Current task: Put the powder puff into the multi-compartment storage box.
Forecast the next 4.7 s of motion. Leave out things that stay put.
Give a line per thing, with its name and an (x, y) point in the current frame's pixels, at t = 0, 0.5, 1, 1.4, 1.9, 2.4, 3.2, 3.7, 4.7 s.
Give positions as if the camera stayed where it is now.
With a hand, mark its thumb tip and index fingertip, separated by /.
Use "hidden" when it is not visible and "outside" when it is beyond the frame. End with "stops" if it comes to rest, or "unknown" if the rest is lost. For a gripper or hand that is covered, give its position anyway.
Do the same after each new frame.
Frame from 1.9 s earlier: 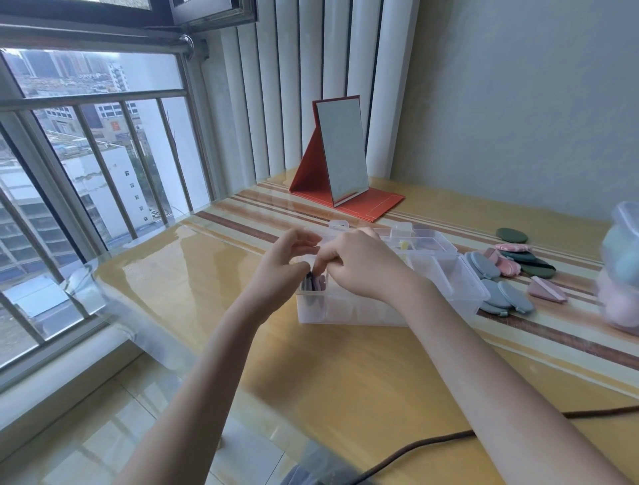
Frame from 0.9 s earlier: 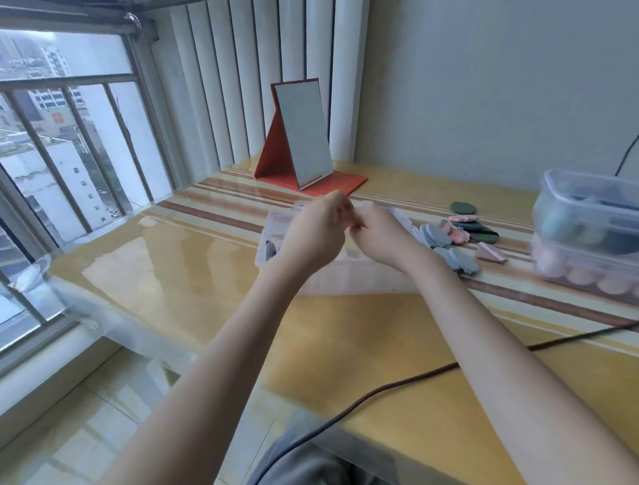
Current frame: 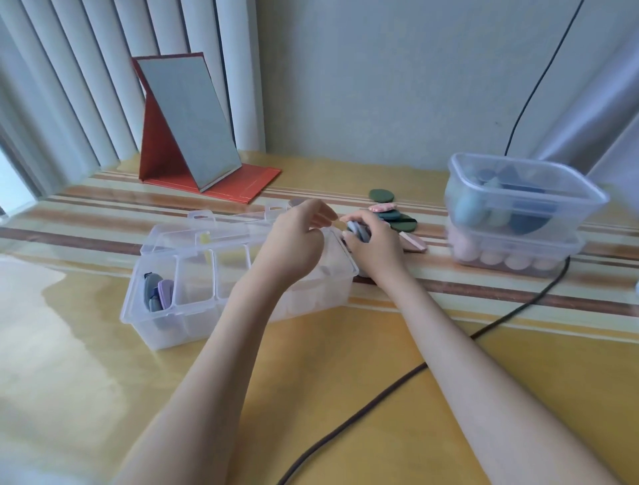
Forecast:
round blue powder puff: (359, 231) (369, 214) (344, 206) (323, 201) (317, 207) (312, 206) hidden hidden hidden
blue-gray teardrop powder puff: (380, 263) (380, 263) (380, 263) (380, 263) (363, 256) (368, 236) (355, 183) (320, 213) (246, 229)
blue-gray teardrop powder puff: (363, 266) (363, 266) (363, 266) (363, 266) (357, 260) (350, 241) (314, 217) (294, 211) (239, 227)
left hand: (299, 236)/(331, 218) (307, 230)/(332, 215) (340, 219)/(344, 212) (314, 205)/(315, 203) (308, 209)/(310, 208) (303, 208)/(295, 175) (309, 208)/(313, 189) (319, 207)/(317, 198) (250, 216)/(242, 208)
right hand: (347, 230)/(342, 221) (377, 207)/(375, 206) (349, 197)/(348, 191) (352, 193)/(349, 203) (339, 281)/(334, 252) (347, 244)/(351, 229) (335, 174)/(329, 169) (326, 170)/(318, 142) (373, 201)/(351, 195)

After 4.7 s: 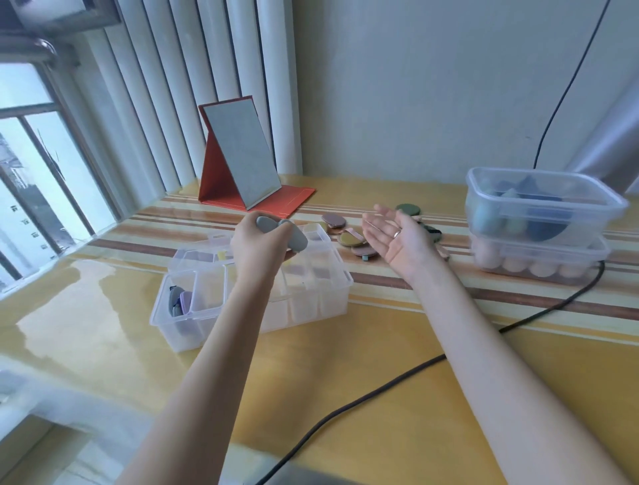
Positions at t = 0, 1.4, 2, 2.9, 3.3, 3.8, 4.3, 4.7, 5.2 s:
round blue powder puff: hidden (234, 253) (208, 294) (219, 296) stops
round blue powder puff: hidden hidden hidden hidden hidden hidden (213, 231) (223, 225) (227, 273)
blue-gray teardrop powder puff: (285, 233) (201, 237) (204, 238) (195, 247) (196, 246) (194, 245) (199, 244) (192, 247) (188, 247)
left hand: (288, 225)/(282, 220) (232, 232)/(225, 227) (229, 227)/(226, 230) (231, 232)/(227, 234) (218, 232)/(232, 242) (220, 226)/(233, 224) (232, 232)/(225, 238) (220, 227)/(210, 239) (212, 225)/(204, 240)
right hand: (395, 213)/(375, 208) (258, 246)/(266, 252) (247, 289)/(238, 282) (236, 236)/(227, 235) (236, 241)/(233, 242) (234, 238)/(226, 240) (239, 235)/(251, 241) (261, 219)/(260, 217) (267, 257)/(255, 262)

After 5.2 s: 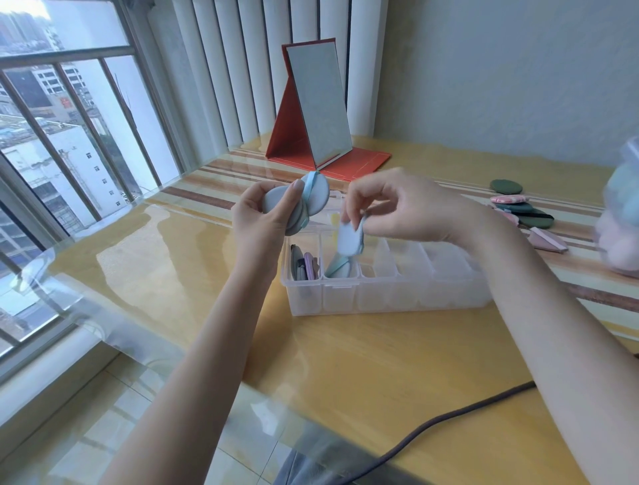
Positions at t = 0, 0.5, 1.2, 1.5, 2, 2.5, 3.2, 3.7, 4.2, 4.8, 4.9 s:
round blue powder puff: (350, 238) (341, 263) (341, 263) (341, 263) (341, 263) (341, 263) (341, 263) (341, 263) (341, 263) hidden hidden
round blue powder puff: (313, 193) (317, 196) (351, 237) (343, 233) (334, 254) (335, 258) (329, 258) (341, 267) (341, 267) hidden hidden
blue-gray teardrop powder puff: (281, 203) (282, 203) (289, 205) (289, 205) (289, 205) (289, 205) (290, 205) (319, 212) (371, 205) (376, 227) (373, 230)
blue-gray teardrop powder puff: hidden hidden (300, 221) (300, 221) (300, 222) (301, 222) (302, 222) (324, 230) (300, 203) hidden hidden
left hand: (299, 181)/(290, 198) (305, 184)/(293, 197) (306, 186)/(299, 200) (306, 186)/(296, 201) (308, 186)/(298, 200) (315, 184)/(300, 200) (314, 184)/(302, 199) (319, 181)/(314, 206) (310, 209)/(308, 196) (323, 239)/(355, 259) (316, 243)/(352, 267)
right hand: (363, 224)/(354, 228) (355, 203)/(333, 209) (340, 212)/(357, 210) (340, 203)/(352, 208) (326, 221)/(333, 232) (354, 236)/(346, 233) (333, 221)/(325, 236) (319, 199)/(330, 191) (374, 185)/(360, 171) (372, 196)/(355, 197) (369, 199)/(351, 199)

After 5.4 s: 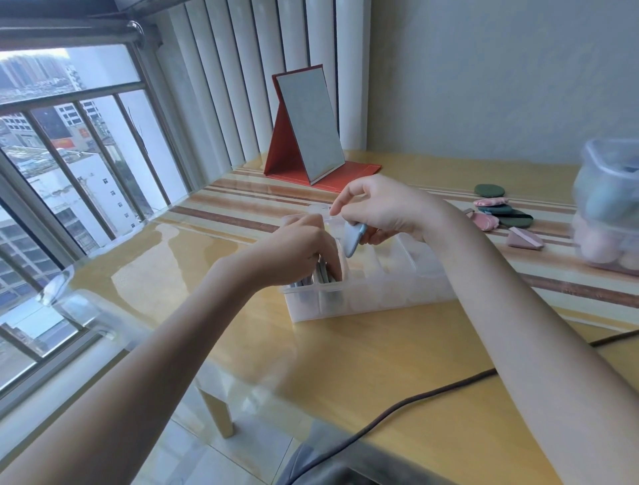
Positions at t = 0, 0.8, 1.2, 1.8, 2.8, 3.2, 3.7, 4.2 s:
blue-gray teardrop powder puff: (352, 238) (333, 243) (327, 265) (319, 270) (320, 272) (320, 272) (320, 272) hidden
blue-gray teardrop powder puff: hidden hidden hidden hidden (284, 237) (297, 227) (296, 218) (298, 239)
left hand: (307, 249)/(345, 273) (303, 251)/(328, 272) (291, 254)/(320, 267) (281, 233)/(302, 239) (271, 200)/(282, 204) (296, 224)/(291, 207) (307, 225)/(284, 209) (311, 245)/(310, 225)
right hand: (345, 211)/(330, 213) (330, 228)/(319, 216) (318, 248)/(318, 247) (312, 259)/(317, 256) (308, 255)/(302, 257) (316, 253)/(303, 262) (312, 251)/(301, 263) (326, 266)/(319, 271)

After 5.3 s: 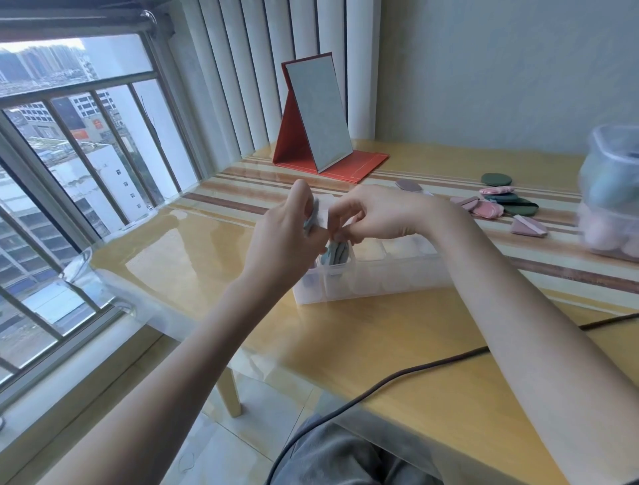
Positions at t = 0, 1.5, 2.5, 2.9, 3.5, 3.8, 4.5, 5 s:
blue-gray teardrop powder puff: (313, 215) (320, 227) (330, 245) (328, 254) (331, 257) (335, 252) (326, 248) (313, 243)
left hand: (321, 222)/(307, 209) (330, 238)/(332, 220) (338, 233)/(338, 224) (330, 236)/(336, 227) (343, 233)/(344, 210) (322, 231)/(334, 205) (307, 228)/(315, 214) (302, 237)/(316, 225)
right hand: (340, 233)/(325, 242) (329, 248)/(324, 249) (333, 253)/(327, 248) (335, 253)/(329, 252) (341, 228)/(337, 234) (334, 238)/(325, 239) (323, 240)/(319, 235) (343, 226)/(318, 242)

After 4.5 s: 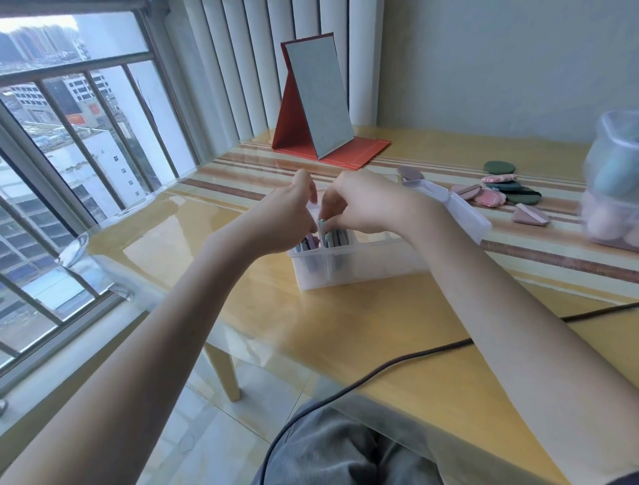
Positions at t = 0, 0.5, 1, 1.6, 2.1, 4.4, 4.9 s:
clear multi-compartment storage box: (379, 240) (378, 242) (374, 239) (349, 232) stops
blue-gray teardrop powder puff: (324, 234) (309, 225) stops
left hand: (306, 214)/(314, 199) (301, 223)/(315, 210) (301, 223)/(309, 211) (289, 220)/(305, 205) (303, 203)/(309, 198) unknown
right hand: (322, 226)/(318, 221) (343, 211)/(317, 228) (323, 238)/(320, 221) (334, 209)/(313, 223) (319, 206)/(309, 219) (446, 172)/(452, 168) (433, 180)/(432, 181)

